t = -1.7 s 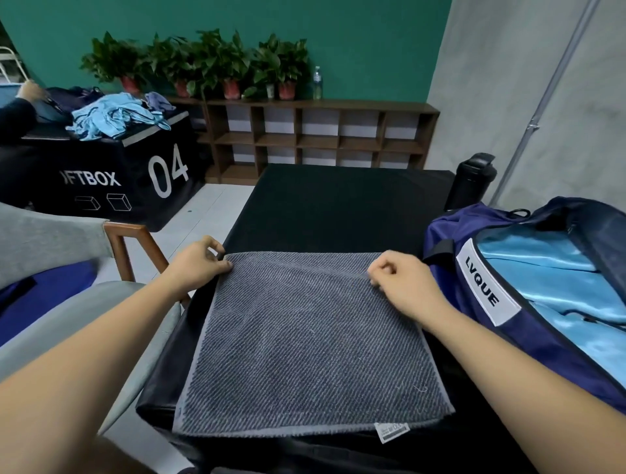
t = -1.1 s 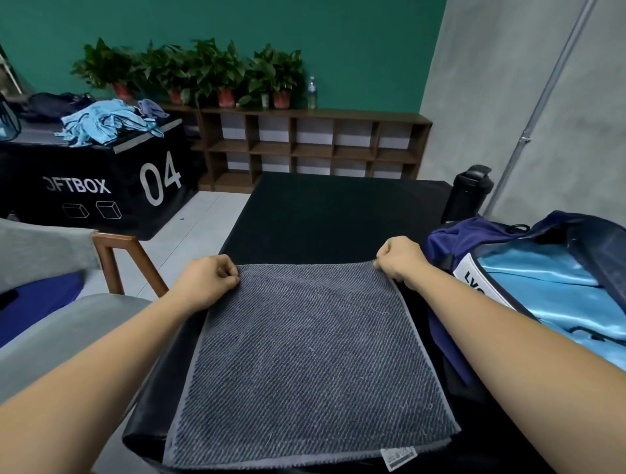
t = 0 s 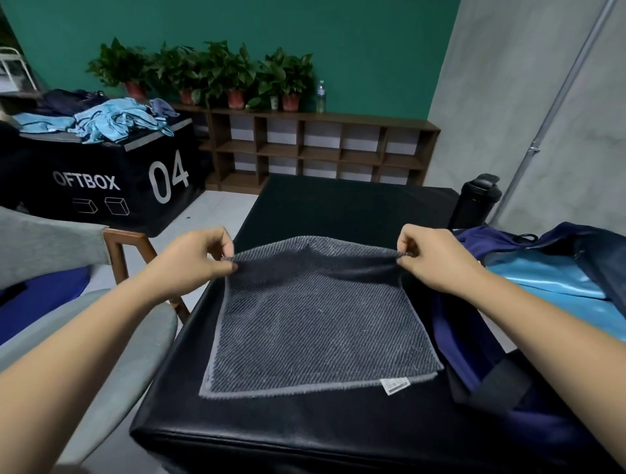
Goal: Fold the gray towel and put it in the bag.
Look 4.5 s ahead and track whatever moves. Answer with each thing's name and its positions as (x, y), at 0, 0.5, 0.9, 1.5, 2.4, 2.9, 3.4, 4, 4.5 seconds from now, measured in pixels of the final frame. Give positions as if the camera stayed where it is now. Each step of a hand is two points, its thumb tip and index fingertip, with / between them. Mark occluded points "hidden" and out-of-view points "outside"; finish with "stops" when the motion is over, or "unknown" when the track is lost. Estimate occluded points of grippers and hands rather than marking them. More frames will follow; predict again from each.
gray towel with plaid stripe: (318, 318) (321, 342) (323, 352) (326, 355) (327, 353) (318, 355) (315, 357) (291, 341) (291, 331)
left hand: (233, 267)/(227, 261) (205, 372)/(215, 359) (202, 401)/(214, 382) (272, 396)/(282, 382) (328, 355)/(323, 310) (283, 346)/(277, 305) (251, 335)/(233, 319) (219, 313)/(220, 306) (268, 274)/(259, 272)
right hand: (403, 261)/(405, 255) (442, 354)/(435, 339) (450, 375)/(433, 361) (408, 377)/(405, 373) (333, 358)/(338, 313) (366, 350)/(375, 309) (336, 400)/(331, 357) (343, 373)/(337, 336) (371, 350)/(361, 338)

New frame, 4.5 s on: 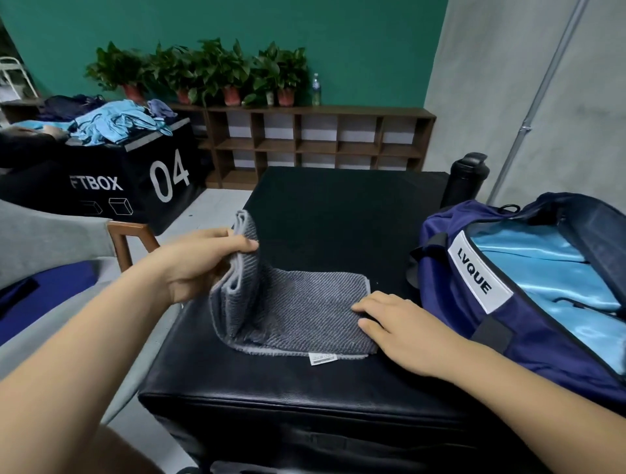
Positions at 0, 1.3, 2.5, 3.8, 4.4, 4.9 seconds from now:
gray towel with plaid stripe: (284, 303) (314, 310) (392, 263) (512, 299) (512, 290) (434, 253)
navy blue duffel bag: (528, 293) (528, 293) (528, 293) (579, 333) (582, 338) (566, 332)
left hand: (259, 249)/(252, 249) (314, 272)/(309, 259) (409, 231)/(415, 194) (531, 340)/(533, 324) (588, 353)/(566, 326) (589, 329)/(593, 324)
right hand: (360, 318)/(352, 310) (354, 313)/(347, 290) (458, 225)/(436, 185) (549, 256)/(558, 250) (557, 259)/(546, 211) outside

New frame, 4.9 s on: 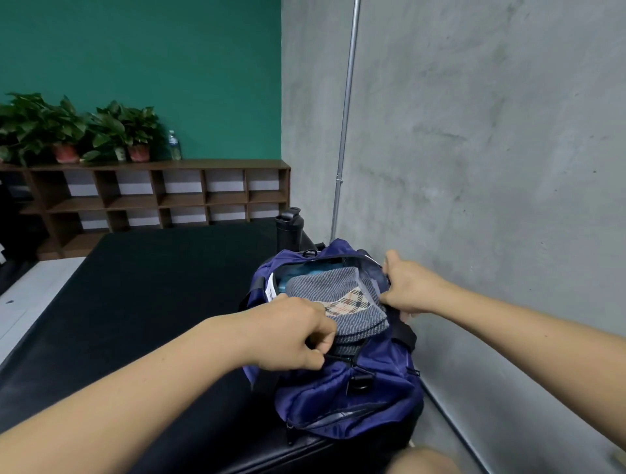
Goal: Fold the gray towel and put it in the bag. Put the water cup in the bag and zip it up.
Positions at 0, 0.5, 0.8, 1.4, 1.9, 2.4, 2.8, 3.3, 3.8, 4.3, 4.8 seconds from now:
navy blue duffel bag: (337, 352) (332, 334) (310, 337) (275, 327) (290, 334) (290, 334) (290, 334) (290, 334) (290, 334) (290, 334) (282, 345)
black shaker bottle: (290, 232) (290, 232) (290, 232) (290, 232) (284, 238) (286, 242) (211, 239) (83, 286) (106, 291) (255, 236) (306, 234)
left hand: (317, 356)/(318, 351) (287, 292)/(287, 289) (244, 293)/(242, 290) (169, 278)/(167, 276) (133, 288)/(135, 281) (116, 291)/(116, 287) (112, 290)/(104, 271) (103, 316)/(64, 259) (132, 319)/(92, 264) (211, 309)/(203, 277) (185, 314)/(183, 316)
right hand: (384, 294)/(389, 278) (388, 237)/(385, 222) (349, 249)/(341, 258) (273, 233)/(271, 238) (269, 226)/(288, 211) (270, 226)/(287, 213) (204, 224)/(214, 199) (56, 294)/(64, 250) (105, 301)/(123, 266) (248, 244)/(257, 199) (296, 239)/(311, 194)

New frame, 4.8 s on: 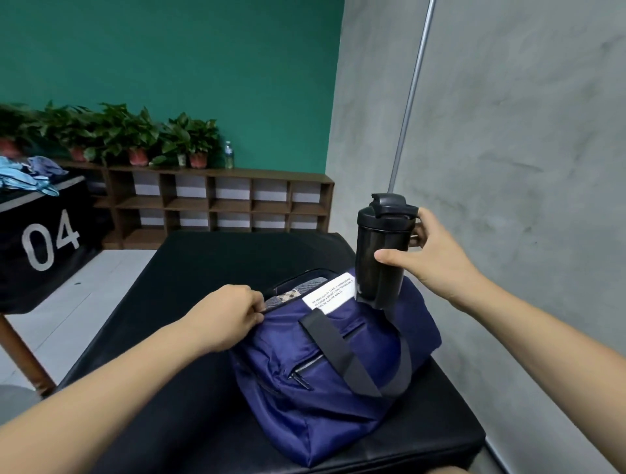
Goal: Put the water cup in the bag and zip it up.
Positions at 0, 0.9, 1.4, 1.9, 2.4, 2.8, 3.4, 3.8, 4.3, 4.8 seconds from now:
navy blue duffel bag: (333, 357) (277, 356) (268, 352) (248, 354) (263, 353) (259, 361) (258, 365) (257, 368) (264, 371) (255, 361)
black shaker bottle: (383, 252) (404, 268) (395, 307) (401, 320) (383, 311) (379, 316) (362, 326) hidden hidden hidden
left hand: (261, 314)/(259, 316) (247, 275)/(258, 271) (366, 285)/(362, 288) (360, 314)/(344, 308) (367, 272)/(354, 281) (374, 272)/(360, 282) (380, 281)/(372, 288) (382, 283)/(367, 289) (383, 293)/(361, 299) (218, 256)/(213, 265)
right hand: (377, 256)/(392, 214) (393, 275)/(418, 230) (386, 319)/(403, 276) (395, 334)/(400, 312) (380, 334)/(381, 298) (380, 315)/(379, 282) (351, 322)/(352, 302) (352, 339)/(351, 325) (370, 320)/(369, 312) (340, 269)/(336, 268)

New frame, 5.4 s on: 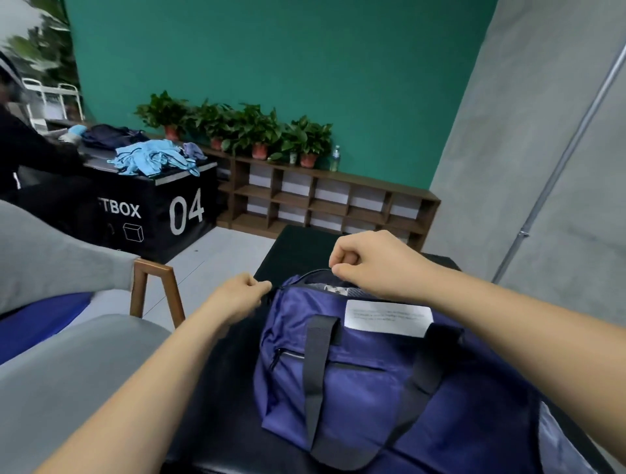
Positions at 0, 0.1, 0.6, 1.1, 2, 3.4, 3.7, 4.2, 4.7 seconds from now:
navy blue duffel bag: (396, 381) (393, 383) (372, 382) (383, 378) (388, 377) (389, 381) (390, 386) (391, 388) (393, 382)
left hand: (269, 281)/(261, 296) (271, 289)/(266, 302) (263, 285)/(265, 292) (260, 276)/(261, 290) (250, 278)/(251, 295) (308, 315)/(296, 325) (305, 315)/(294, 324) (274, 318)/(250, 329) (267, 327)/(252, 336)
right hand: (339, 267)/(337, 273) (316, 268)/(314, 275) (273, 280)/(281, 285) (297, 261)/(302, 272) (472, 283)/(476, 292) (370, 306)/(377, 293) (374, 307)/(373, 310) (299, 322)/(312, 323) (289, 378)/(290, 342)

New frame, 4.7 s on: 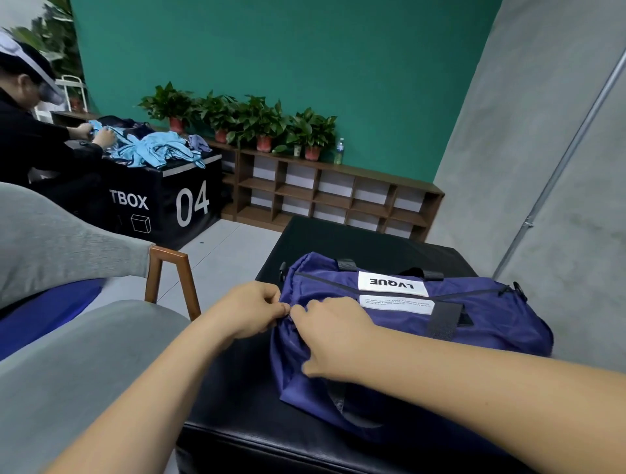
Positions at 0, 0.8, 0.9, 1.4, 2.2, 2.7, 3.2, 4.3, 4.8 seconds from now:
right hand: (308, 353)/(308, 320) (356, 333)/(385, 343) (340, 367)/(381, 370) (374, 365)/(388, 370) (372, 272)/(398, 270) (404, 382)/(410, 367) (418, 242)/(421, 248) (373, 266)/(382, 270) (305, 330)/(321, 333)

